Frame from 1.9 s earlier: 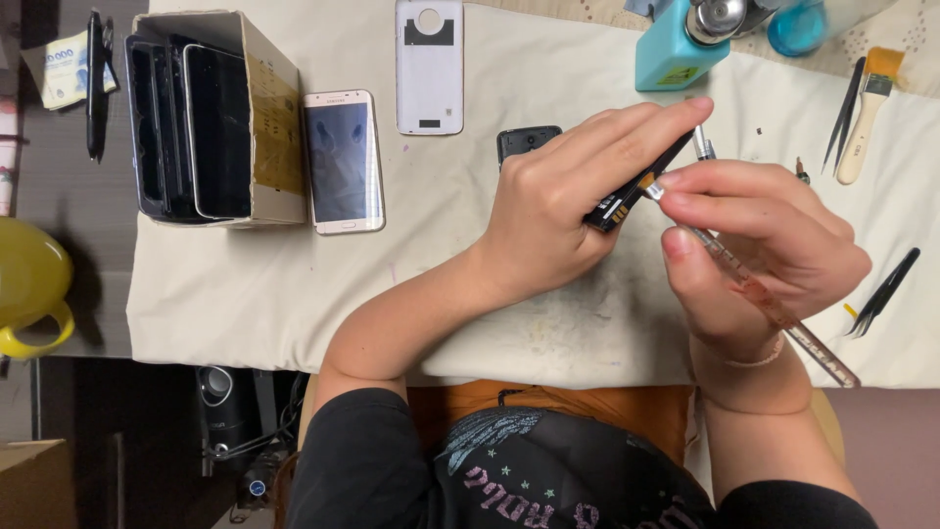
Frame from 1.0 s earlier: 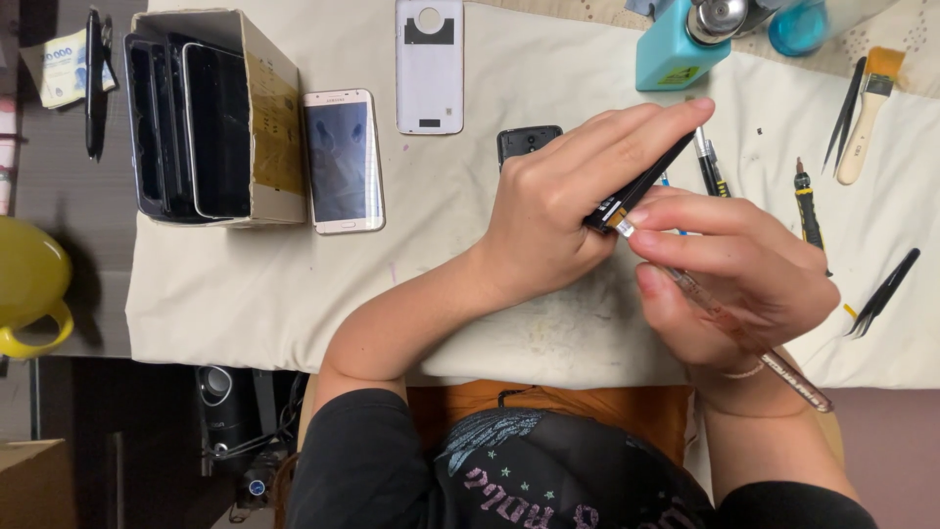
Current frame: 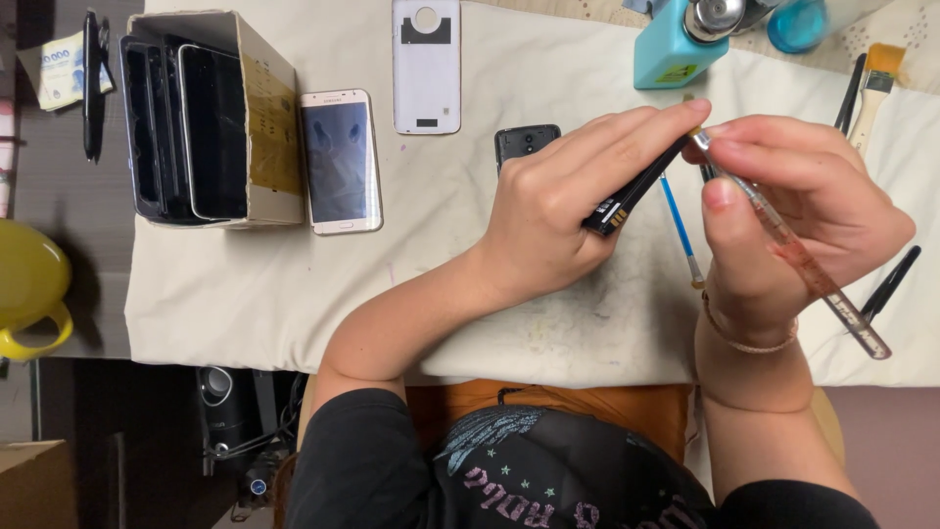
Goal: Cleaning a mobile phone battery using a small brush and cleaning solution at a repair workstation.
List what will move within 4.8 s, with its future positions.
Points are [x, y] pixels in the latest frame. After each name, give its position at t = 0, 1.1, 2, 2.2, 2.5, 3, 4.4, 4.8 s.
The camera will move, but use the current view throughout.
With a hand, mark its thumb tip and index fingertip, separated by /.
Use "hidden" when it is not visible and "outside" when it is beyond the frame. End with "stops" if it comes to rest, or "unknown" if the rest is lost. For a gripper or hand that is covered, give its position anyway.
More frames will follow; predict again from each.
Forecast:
black phone battery: [636, 184] [637, 185] [635, 180] [632, 164] [648, 166] [653, 178] [639, 180] [637, 174]
small brush with clear pinkish handle: [789, 244] [739, 292] [696, 325] [704, 329] [729, 307] [793, 259] [763, 257] [727, 274]
left hand: [599, 172]/[695, 117] [604, 181]/[692, 119] [641, 177]/[690, 115] [657, 185]/[639, 104] [613, 175]/[648, 151] [635, 173]/[651, 164] [642, 159]/[694, 113] [646, 169]/[681, 111]
right hand: [719, 173]/[724, 144] [667, 236]/[665, 214] [623, 264]/[620, 257] [637, 276]/[629, 264] [674, 244]/[672, 218] [759, 195]/[763, 154] [697, 198]/[710, 176] [667, 217]/[674, 198]

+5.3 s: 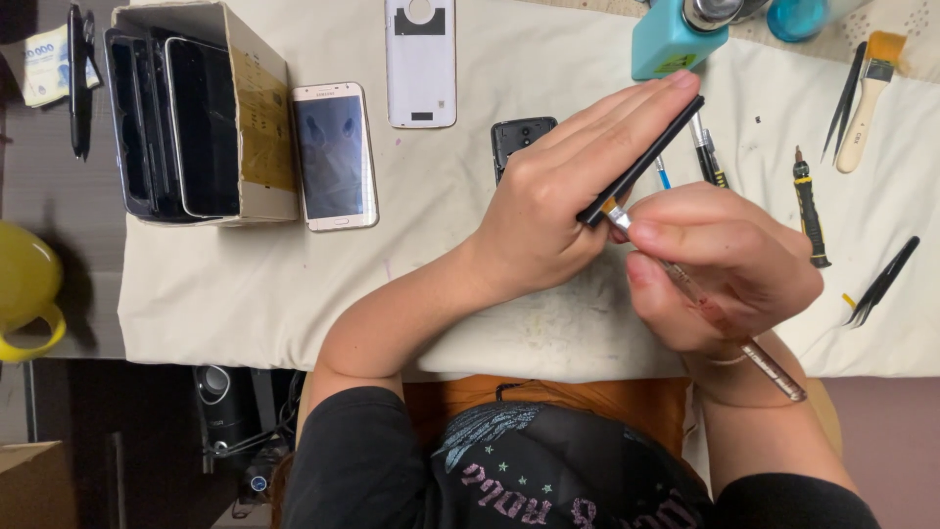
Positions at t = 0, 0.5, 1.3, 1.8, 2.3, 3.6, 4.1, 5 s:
small brush with clear pinkish handle: [703, 301] [697, 310] [754, 258] [779, 241] [790, 235] [742, 282] [696, 323] [700, 326]
left hand: [640, 161]/[683, 97] [652, 176]/[684, 99] [640, 150]/[687, 99] [640, 151]/[692, 105] [640, 154]/[695, 108] [653, 162]/[688, 103] [654, 176]/[685, 106] [657, 180]/[688, 106]
right hand: [635, 249]/[640, 230] [627, 258]/[633, 247] [692, 189]/[702, 176] [717, 171]/[733, 159] [724, 164]/[743, 148] [672, 214]/[689, 202] [633, 266]/[639, 251] [632, 266]/[637, 255]

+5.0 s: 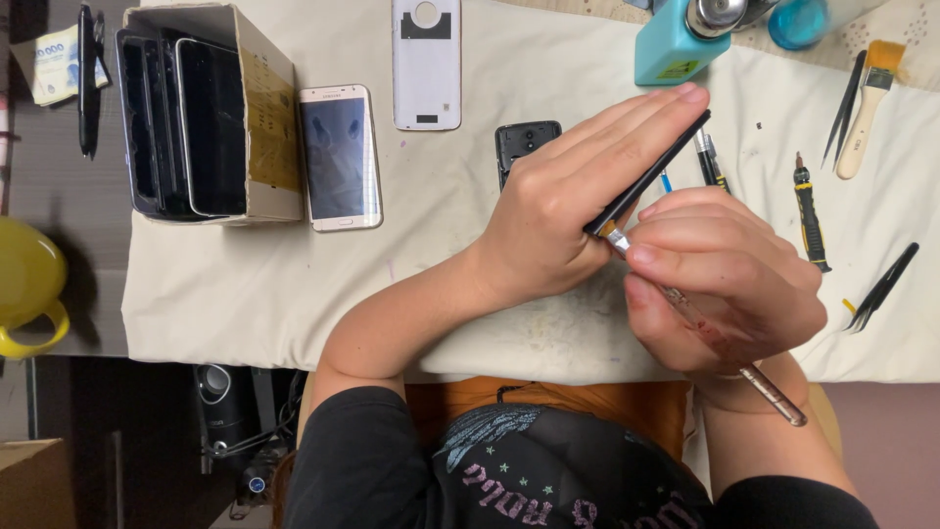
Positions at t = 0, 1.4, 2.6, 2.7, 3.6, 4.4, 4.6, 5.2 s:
small brush with clear pinkish handle: [703, 325] [797, 241] [728, 302] [727, 302] [701, 330] [772, 265] [784, 255] [787, 246]
left hand: [662, 182]/[693, 109] [642, 156]/[701, 117] [641, 166]/[688, 115] [647, 170]/[691, 113] [662, 192]/[691, 113] [637, 160]/[693, 115] [639, 159]/[695, 114] [645, 159]/[699, 113]
right hand: [637, 266]/[642, 255] [731, 169]/[748, 150] [663, 232]/[672, 228] [659, 232]/[668, 228] [636, 275]/[635, 272] [702, 194]/[715, 187] [718, 179]/[734, 175] [725, 175]/[746, 167]

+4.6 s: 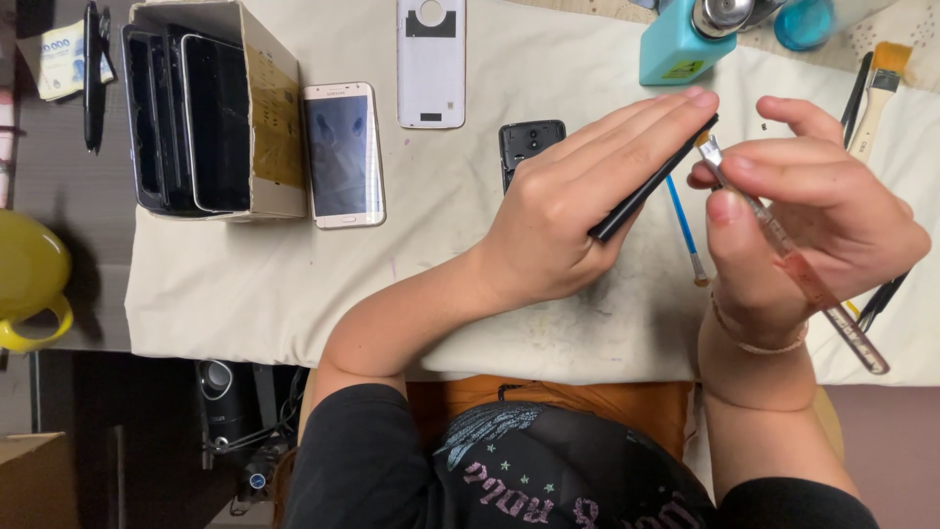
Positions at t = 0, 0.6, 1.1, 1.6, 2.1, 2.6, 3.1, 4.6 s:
black phone battery: [654, 178] [656, 181] [658, 165] [662, 205] [630, 177] [631, 178] [633, 182] [637, 188]
small brush with clear pinkish handle: [790, 254] [794, 245] [772, 242] [830, 224] [840, 263] [802, 245] [786, 253] [761, 273]
left hand: [645, 157]/[703, 111] [652, 157]/[706, 111] [599, 204]/[669, 117] [690, 215]/[705, 84] [654, 165]/[706, 123] [655, 157]/[706, 120] [644, 157]/[705, 123] [652, 160]/[709, 123]
right hand: [725, 178]/[741, 173] [732, 173]/[753, 166] [683, 217]/[697, 201] [716, 205]/[781, 202] [790, 194]/[780, 150] [733, 183]/[754, 158] [722, 186]/[726, 169] [703, 210]/[714, 206]

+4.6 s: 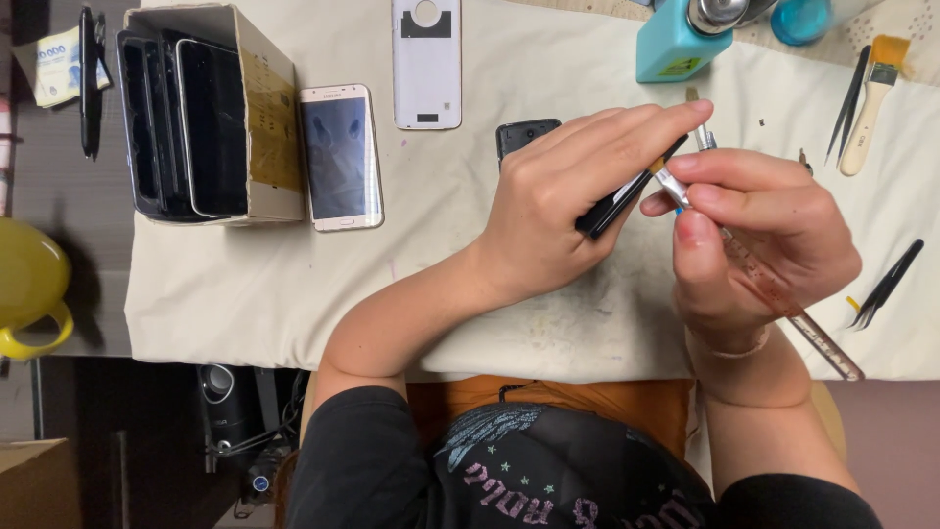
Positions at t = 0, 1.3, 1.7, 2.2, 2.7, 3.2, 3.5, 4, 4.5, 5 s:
small brush with clear pinkish handle: [755, 270] [705, 316] [718, 305] [735, 294] [770, 266] [801, 245] [796, 247] [761, 265] [735, 304] [713, 320]
left hand: [645, 158]/[700, 120] [646, 166]/[695, 118] [604, 176]/[693, 121] [626, 167]/[694, 122] [638, 154]/[696, 123] [629, 154]/[700, 120] [634, 153]/[697, 122] [642, 154]/[696, 122] [623, 164]/[693, 121] [643, 178]/[690, 119]
right hand: [696, 207]/[707, 204] [641, 261]/[651, 249] [657, 247]/[668, 239] [669, 228]/[684, 223] [705, 195]/[718, 191] [736, 171]/[746, 170] [733, 171]/[746, 169] [703, 195]/[712, 192] [661, 236]/[676, 235] [638, 264]/[647, 257]

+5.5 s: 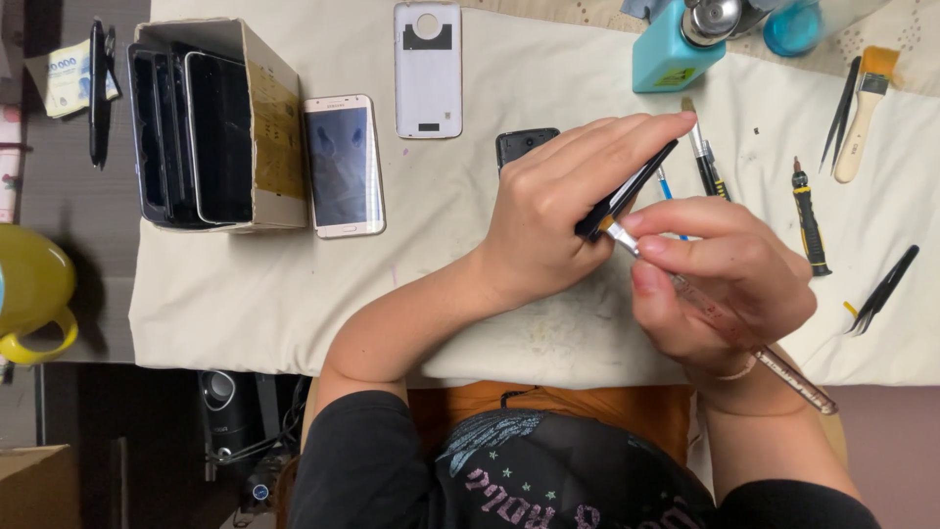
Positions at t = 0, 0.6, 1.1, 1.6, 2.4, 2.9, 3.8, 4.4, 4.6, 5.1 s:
small brush with clear pinkish handle: [717, 314] [770, 282] [784, 259] [788, 255] [792, 245] [756, 267] [731, 302] [707, 321] [706, 321] [734, 260]
left hand: [606, 185]/[682, 129] [639, 170]/[689, 135] [636, 165]/[690, 135] [636, 165]/[689, 134] [634, 165]/[691, 132] [636, 161]/[688, 130] [618, 175]/[684, 131] [625, 185]/[683, 129] [628, 183]/[677, 129] [626, 206]/[631, 162]
right hand: [642, 256]/[654, 252] [689, 221]/[705, 210] [705, 198]/[720, 196] [708, 196]/[722, 191] [725, 176]/[739, 175] [691, 199]/[708, 199] [659, 241]/[671, 237] [627, 268]/[633, 257] [625, 262]/[631, 259] [639, 214]/[665, 203]

